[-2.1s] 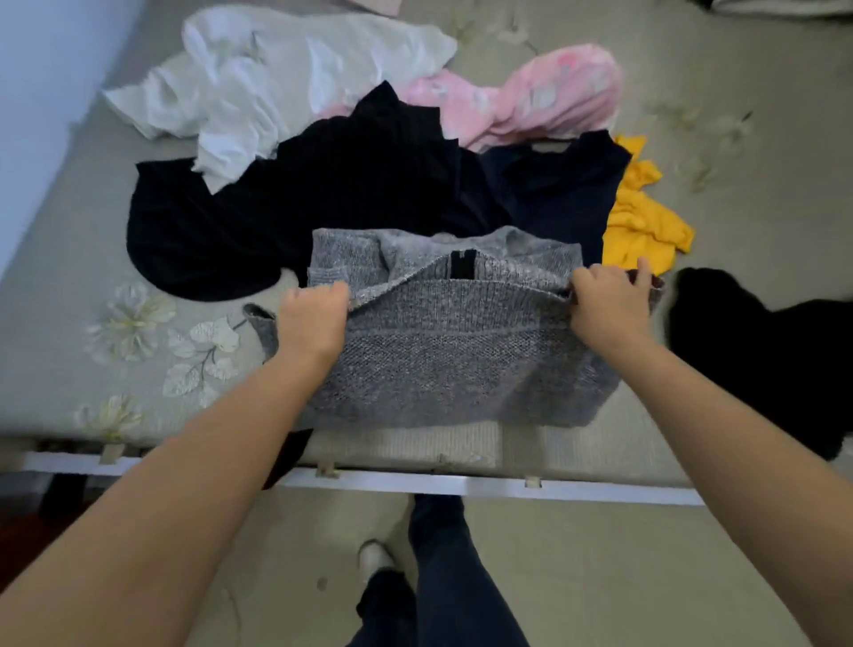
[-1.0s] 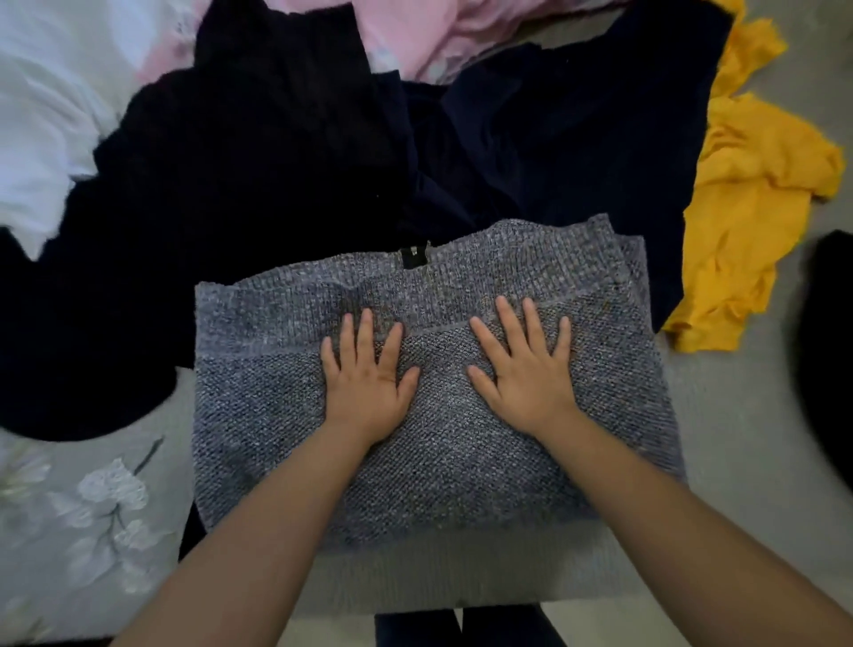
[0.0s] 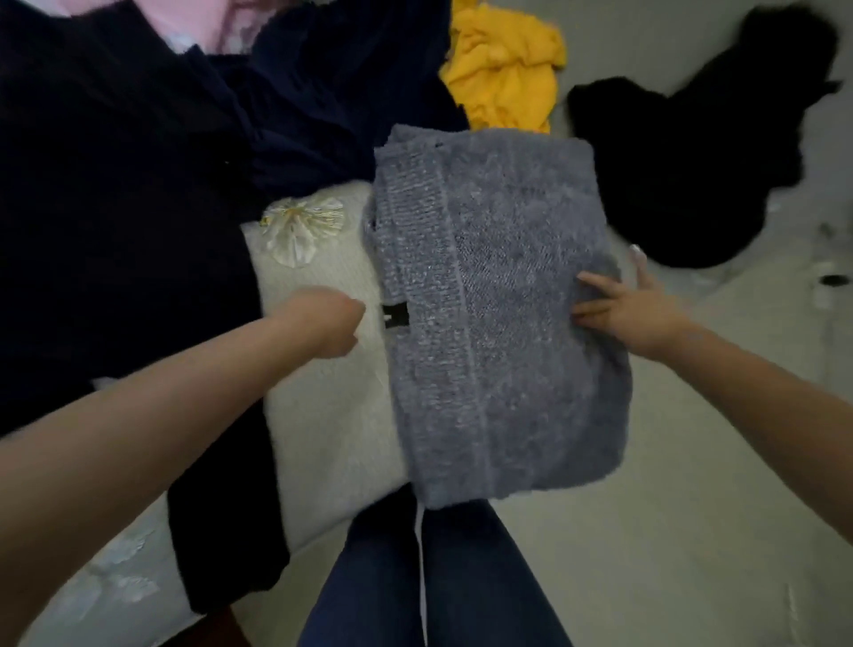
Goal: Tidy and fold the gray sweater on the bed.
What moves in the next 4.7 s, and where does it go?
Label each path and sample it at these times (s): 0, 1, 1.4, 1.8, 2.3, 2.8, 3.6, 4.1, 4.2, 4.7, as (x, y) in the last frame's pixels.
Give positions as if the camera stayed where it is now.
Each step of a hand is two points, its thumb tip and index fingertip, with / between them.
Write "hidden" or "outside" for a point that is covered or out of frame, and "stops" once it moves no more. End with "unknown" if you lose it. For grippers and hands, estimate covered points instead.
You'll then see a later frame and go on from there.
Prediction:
gray knit sweater: (504, 313) (556, 263) (737, 241) outside outside outside outside outside outside outside
left hand: (351, 332)/(343, 317) (450, 308)/(494, 285) (622, 223)/(616, 213) outside outside outside outside outside outside outside
right hand: (588, 329)/(542, 319) (504, 444)/(518, 391) (689, 417)/(726, 346) outside outside outside outside outside outside outside

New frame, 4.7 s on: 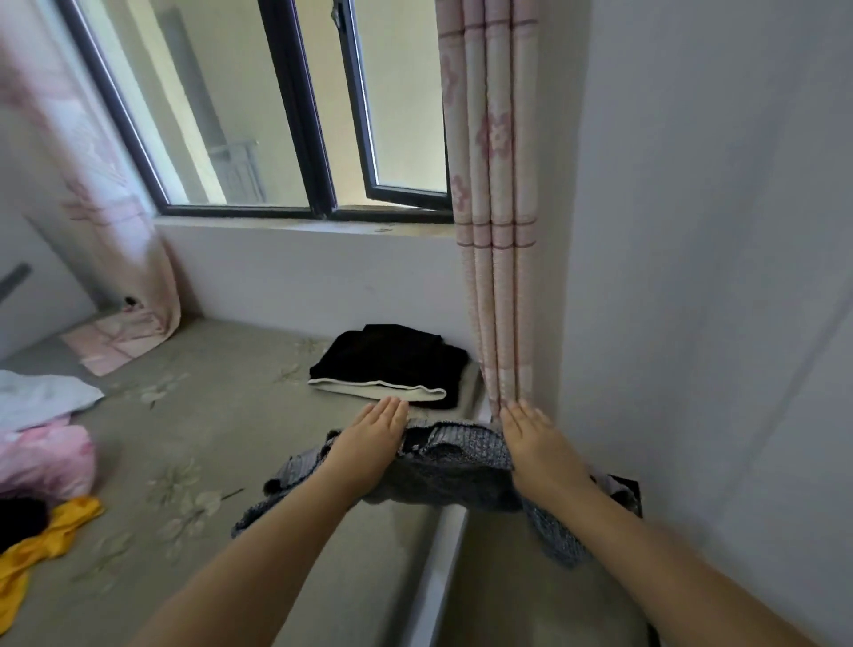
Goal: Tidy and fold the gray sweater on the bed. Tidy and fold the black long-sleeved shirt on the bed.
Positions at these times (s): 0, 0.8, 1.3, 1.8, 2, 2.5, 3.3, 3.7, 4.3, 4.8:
gray knit sweater: (446, 467) (391, 323) (397, 381) (407, 341) stops
left hand: (382, 431)/(406, 388) (337, 273)/(344, 262) (383, 380)/(373, 369) (348, 389)/(339, 380) (294, 415)/(281, 410) outside outside outside outside outside
right hand: (521, 443)/(498, 389) (403, 294)/(390, 276) (404, 388)/(400, 372) (378, 382)/(367, 374) (319, 394)/(300, 388) (161, 621)/(114, 615) outside outside outside outside

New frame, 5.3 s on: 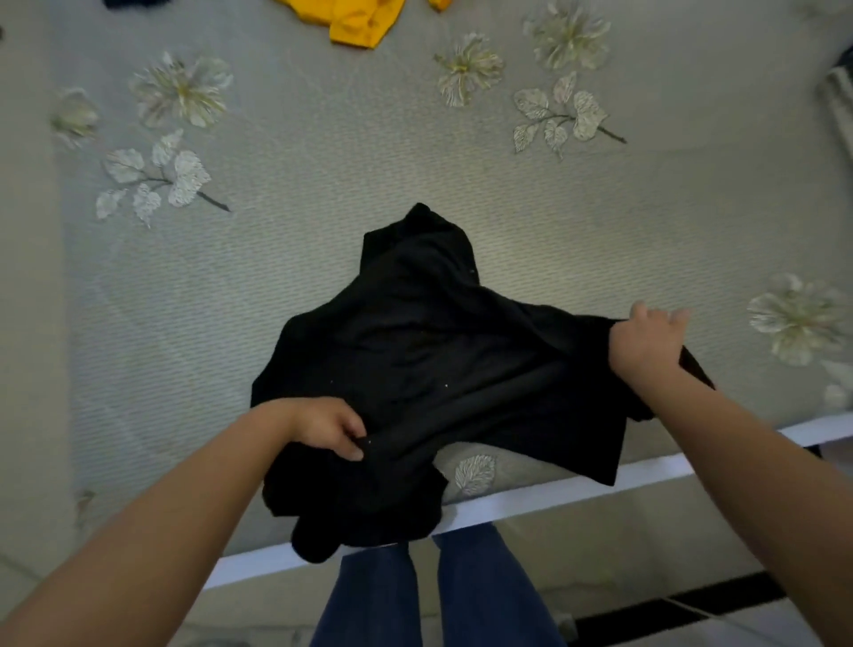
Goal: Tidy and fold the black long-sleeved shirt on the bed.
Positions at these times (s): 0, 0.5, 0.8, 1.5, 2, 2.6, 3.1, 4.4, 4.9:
black long-sleeved shirt: (426, 374) (412, 384) (438, 378) (471, 363) (522, 401) (667, 352) outside (485, 365) (453, 287)
left hand: (360, 457)/(364, 454) (286, 407)/(277, 396) (331, 466)/(346, 429) (301, 386)/(307, 349) (486, 309)/(529, 294) (740, 98)/(708, 92) unknown
right hand: (626, 342)/(625, 339) (402, 302)/(376, 262) (410, 347)/(410, 345) (461, 412)/(457, 405) (682, 444)/(659, 431) outside unknown

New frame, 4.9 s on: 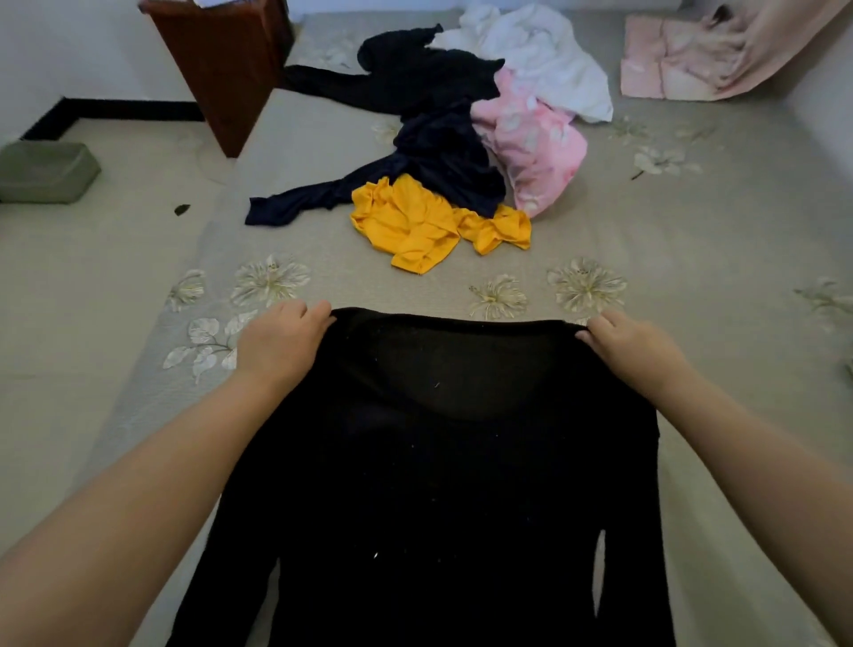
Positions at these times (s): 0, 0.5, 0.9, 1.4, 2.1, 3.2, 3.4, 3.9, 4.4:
black long-sleeved shirt: (440, 507) (421, 477) (436, 477) (383, 505) (360, 446) (428, 495) (437, 507) (452, 490) (433, 470)
left hand: (328, 318)/(304, 335) (373, 376)/(363, 348) (292, 451)/(273, 429) (189, 496)/(193, 498) (216, 469)/(206, 472) (398, 452)/(410, 433) (346, 474)/(343, 440) (362, 458)/(360, 419) (312, 412)/(315, 409)
right hand: (594, 355)/(611, 351) (465, 403)/(471, 374) (355, 449)/(365, 413) (348, 392)/(362, 404) (350, 313)/(360, 310) (539, 499)/(537, 484) (453, 516)/(463, 469) (580, 458)/(595, 451) (560, 459)/(548, 413)

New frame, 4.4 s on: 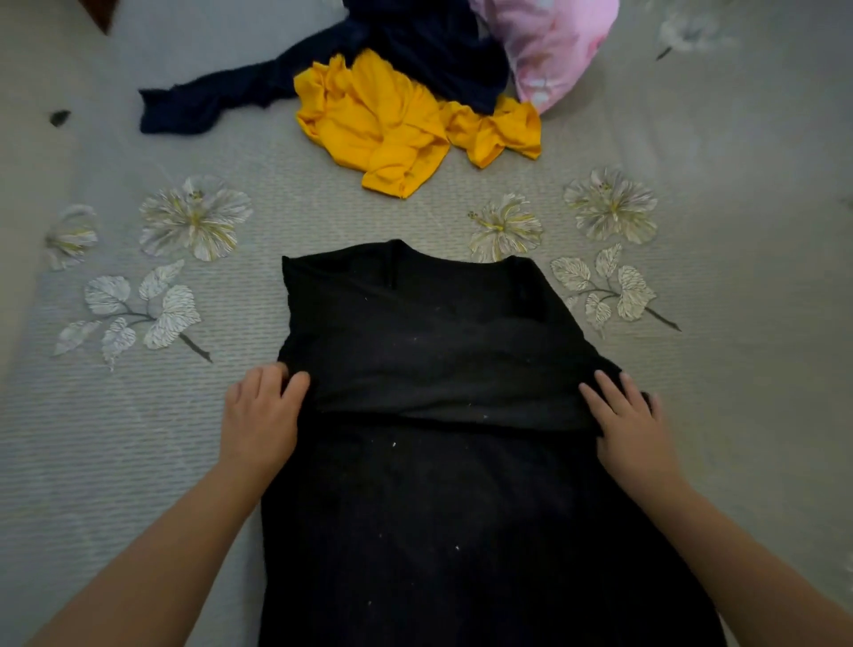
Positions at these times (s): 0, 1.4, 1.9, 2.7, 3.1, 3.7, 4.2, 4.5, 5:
black long-sleeved shirt: (453, 460) (423, 427) (440, 457) (452, 487) (440, 493) (499, 594) (438, 463) (443, 458) (447, 445)
left hand: (284, 406)/(286, 396) (253, 304)/(251, 294) (366, 418)/(339, 373) (483, 591)/(469, 522) (490, 603)/(473, 528) (317, 537)/(293, 493) (333, 435)/(311, 380) (387, 457)/(393, 450) (429, 368)/(430, 359)
right hand: (601, 427)/(584, 372) (552, 335)/(559, 332) (529, 400)/(529, 362) outside outside/(824, 623) (570, 384)/(528, 389) (564, 407)/(565, 358) (611, 436)/(576, 425) (555, 329)/(517, 313)

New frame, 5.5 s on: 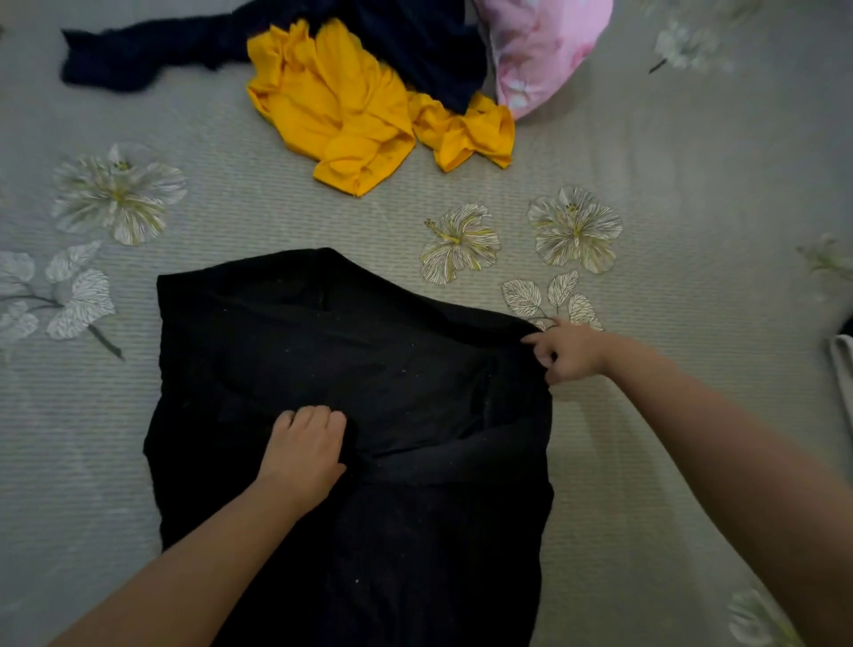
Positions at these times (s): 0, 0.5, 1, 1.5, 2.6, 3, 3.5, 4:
black long-sleeved shirt: (360, 467) (365, 461) (368, 454) (368, 455) (364, 455) (363, 472) (377, 506) (357, 555)
left hand: (349, 452)/(341, 414) (330, 428)/(326, 421) (342, 479)/(352, 467) (254, 387)/(250, 389) (309, 410)/(281, 389) (307, 416)/(285, 368) outside/(336, 641) outside
right hand: (549, 384)/(557, 376) (581, 342)/(560, 342) (530, 365)/(516, 356) (557, 330)/(544, 328) (424, 406)/(444, 378) (421, 406)/(440, 362) outside/(435, 615) outside

